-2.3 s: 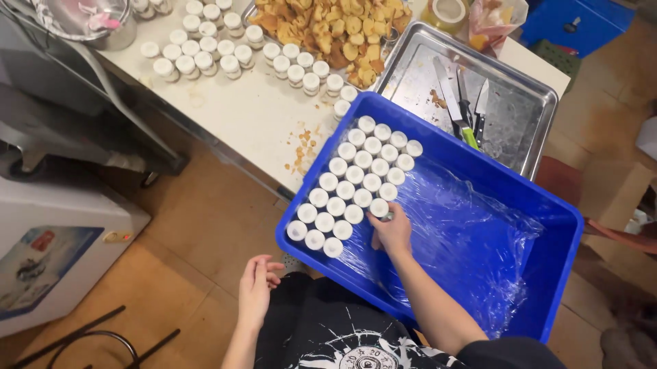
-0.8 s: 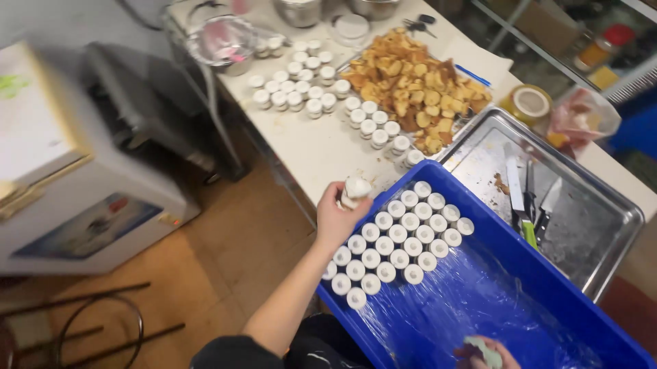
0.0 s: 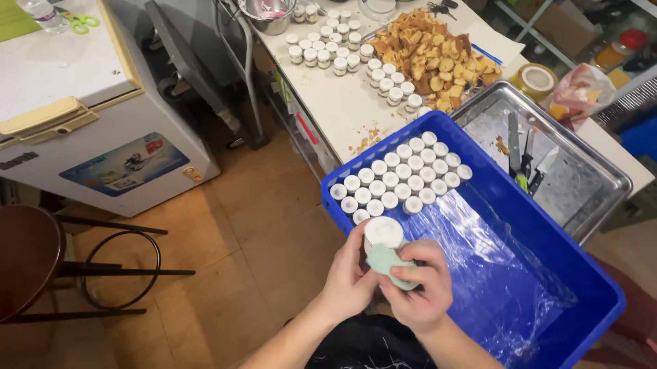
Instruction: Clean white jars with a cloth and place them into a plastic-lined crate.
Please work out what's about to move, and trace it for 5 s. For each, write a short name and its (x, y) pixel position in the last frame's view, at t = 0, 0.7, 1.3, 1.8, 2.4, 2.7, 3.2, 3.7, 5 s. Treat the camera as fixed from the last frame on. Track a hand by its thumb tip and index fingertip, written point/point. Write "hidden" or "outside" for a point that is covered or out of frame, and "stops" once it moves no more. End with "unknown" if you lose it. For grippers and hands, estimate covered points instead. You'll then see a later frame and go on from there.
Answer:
white-lidded small jar: (383, 237) (323, 278) (318, 276) (308, 284) (308, 288) (307, 296) (295, 290) (300, 310) (340, 284)
green and pink cloth: (391, 265) (394, 287) (353, 294) (342, 299) (340, 305) (340, 307) (326, 309) (332, 322) (362, 311)
left hand: (387, 264)/(378, 221) (345, 298)/(330, 247) (332, 293)/(323, 246) (322, 303)/(318, 252) (319, 308)/(305, 268) (319, 316)/(310, 275) (273, 263)/(314, 263) (293, 262)/(311, 278) (303, 281)/(329, 247)
right hand: (383, 272)/(404, 266) (407, 271)/(397, 267) (341, 290)/(355, 283) (338, 285)/(348, 283) (339, 294)/(348, 290) (344, 287)/(350, 285) (315, 299)/(327, 295) (325, 303)/(331, 296) (333, 303)/(341, 258)

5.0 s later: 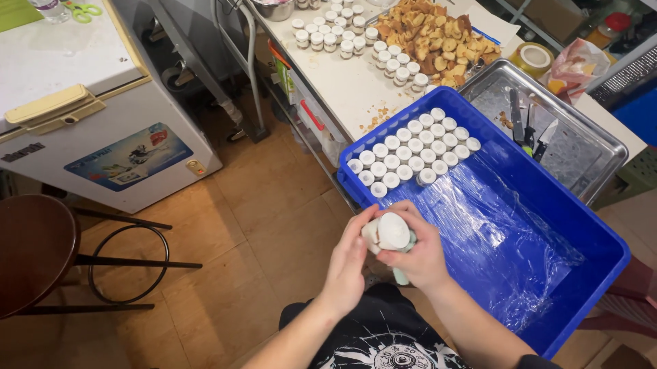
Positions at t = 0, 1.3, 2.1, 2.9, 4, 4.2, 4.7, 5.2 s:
white-lidded small jar: (388, 233) (359, 210) (371, 225) (446, 235) (482, 170) (484, 160) (472, 148) (469, 150)
green and pink cloth: (402, 264) (385, 232) (398, 224) (446, 259) (468, 206) (490, 174) (519, 154) (514, 155)
left hand: (350, 233)/(369, 206) (361, 227)/(364, 199) (374, 248)/(366, 218) (417, 216)/(428, 212) (353, 133)/(362, 145) (352, 127)/(361, 139) (344, 129)/(353, 141) (342, 128)/(351, 139)
right hand: (375, 257)/(378, 218) (375, 240)/(388, 215) (393, 203)/(392, 199) (439, 241)/(448, 215) (470, 187)/(483, 188) (477, 169)/(496, 159) (476, 158)/(471, 127) (467, 158)/(471, 127)

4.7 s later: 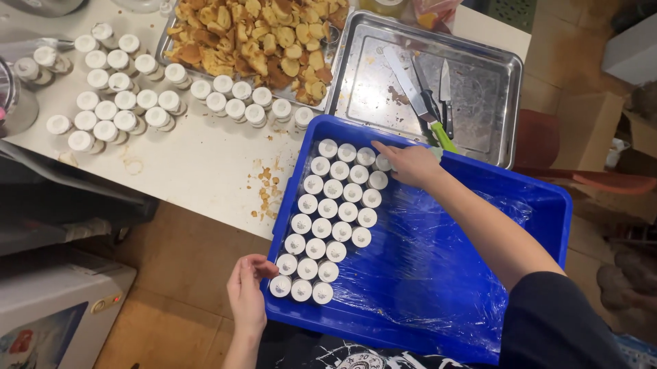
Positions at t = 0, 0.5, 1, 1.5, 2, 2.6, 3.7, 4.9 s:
white-lidded small jar: (385, 162) (383, 163) (395, 172) stops
white-lidded small jar: (256, 115) (256, 115) (256, 115) (256, 115) (249, 133) (299, 284) outside outside
green and pink cloth: (435, 155) (431, 155) (409, 171) (423, 263) (426, 268) (387, 276) (435, 338) (418, 346)
left hand: (245, 259)/(264, 259) (242, 262)/(261, 261) (232, 256)/(244, 255) (260, 142)/(246, 131) (266, 137)/(247, 131) (316, 272)/(303, 250) outside (416, 360)/(376, 327)
right hand: (396, 175)/(372, 142) (387, 177)/(372, 140) (394, 178)/(394, 156) (419, 276)/(451, 257) (439, 287)/(443, 283) (402, 262)/(398, 242) (426, 287)/(427, 286) (431, 321)/(424, 307)

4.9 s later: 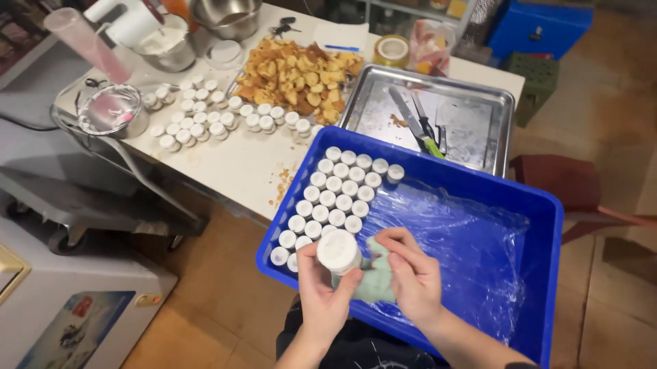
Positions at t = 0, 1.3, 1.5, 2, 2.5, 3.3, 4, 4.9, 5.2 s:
white-lidded small jar: (338, 253) (366, 239) (356, 243) (361, 248) (365, 269) (353, 246) (343, 244) (352, 241) (344, 244)
green and pink cloth: (376, 277) (383, 274) (377, 274) (384, 278) (390, 279) (386, 270) (390, 276) (376, 259) (382, 268)
left hand: (363, 270)/(335, 244) (343, 243)/(355, 219) (321, 234)/(347, 223) (340, 226)/(359, 234) (359, 241)/(376, 249) (337, 243)/(354, 228) (359, 263)/(352, 232) (375, 259)/(353, 235) (367, 262)/(348, 234)
right hand: (390, 256)/(383, 242) (387, 236)/(389, 231) (375, 240)/(377, 236) (379, 234)/(380, 232) (371, 241)/(372, 239) (398, 229)/(385, 234) (378, 243)/(381, 228) (375, 237)/(381, 235) (388, 219)/(393, 217)

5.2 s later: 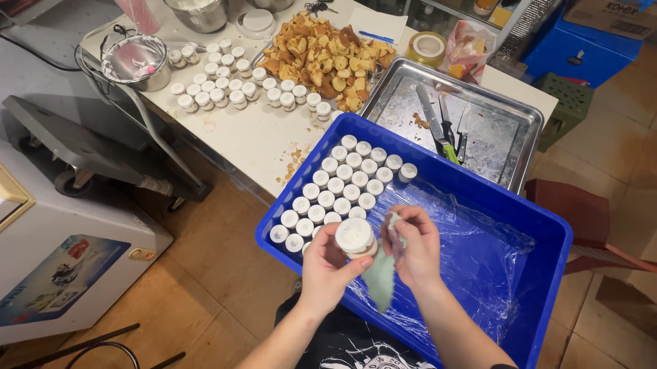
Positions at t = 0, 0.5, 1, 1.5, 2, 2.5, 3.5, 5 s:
white-lidded small jar: (355, 239) (358, 237) (359, 251) (341, 233) (360, 246) (339, 245) (341, 267) (319, 269)
green and pink cloth: (382, 271) (384, 249) (362, 283) (375, 255) (357, 282) (373, 261) (377, 285) (376, 291)
left hand: (369, 261)/(355, 230) (368, 258)/(354, 230) (367, 272)/(356, 237) (351, 253)/(337, 222) (359, 269)/(357, 235) (327, 230)/(341, 227) (338, 240)/(343, 225) (325, 242)/(339, 222)
right hand: (398, 222)/(403, 221) (370, 247)/(376, 243) (372, 223)/(369, 224) (383, 240)/(390, 233) (378, 219)/(381, 215) (355, 253)/(363, 253) (387, 242)/(396, 230) (366, 267)/(369, 258)

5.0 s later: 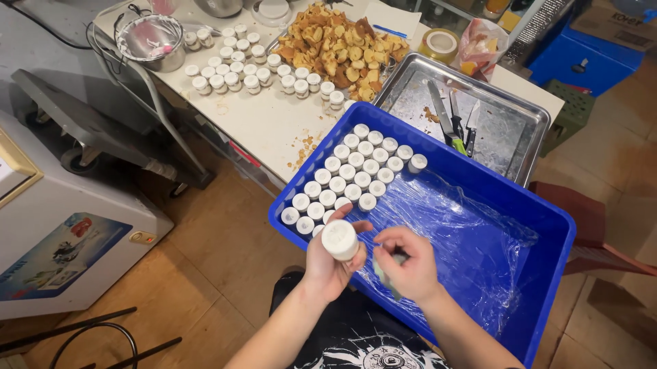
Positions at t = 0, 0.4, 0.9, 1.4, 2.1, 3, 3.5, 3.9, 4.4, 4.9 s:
white-lidded small jar: (340, 240) (326, 239) (280, 231) (305, 241) (407, 172) (408, 166) stops
white-lidded small jar: (301, 88) (301, 88) (301, 88) (301, 88) (301, 88) (301, 88) (307, 98) (292, 98) (319, 155) (412, 207)
green and pink cloth: (386, 273) (362, 276) (326, 278) (329, 286) (409, 238) (425, 231) (444, 297) (432, 277) (407, 234) (426, 242)
left hand: (339, 223)/(352, 205) (325, 224)/(339, 211) (293, 223)/(308, 215) (314, 226)/(329, 228) (285, 239)/(300, 256) (275, 165)/(268, 152) (321, 115)/(300, 103) (305, 107)/(290, 108) (340, 174)/(332, 160) (418, 242)/(405, 200)
right hand: (377, 249)/(381, 240) (345, 256)/(351, 239) (313, 260)/(318, 240) (312, 272)/(322, 237) (398, 184)/(410, 174) (410, 241)/(448, 226) (446, 295)/(469, 298) unknown

